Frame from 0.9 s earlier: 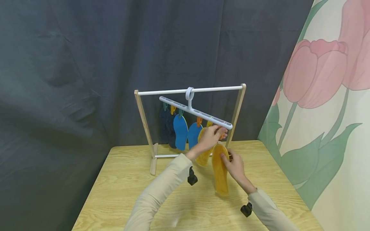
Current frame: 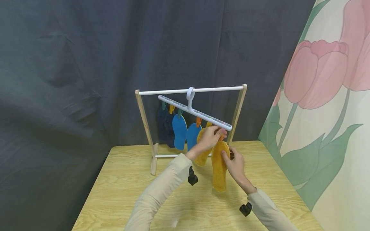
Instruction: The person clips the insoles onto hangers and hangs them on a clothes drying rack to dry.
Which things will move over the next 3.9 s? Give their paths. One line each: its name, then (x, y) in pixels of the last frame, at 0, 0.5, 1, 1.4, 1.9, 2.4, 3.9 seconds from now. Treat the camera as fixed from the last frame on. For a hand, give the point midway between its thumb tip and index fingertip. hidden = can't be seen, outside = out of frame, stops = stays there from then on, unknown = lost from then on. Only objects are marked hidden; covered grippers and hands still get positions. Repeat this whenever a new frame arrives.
yellow insole: (219, 166) (218, 165) (218, 164) (217, 163) (216, 163) (216, 163) (221, 152)

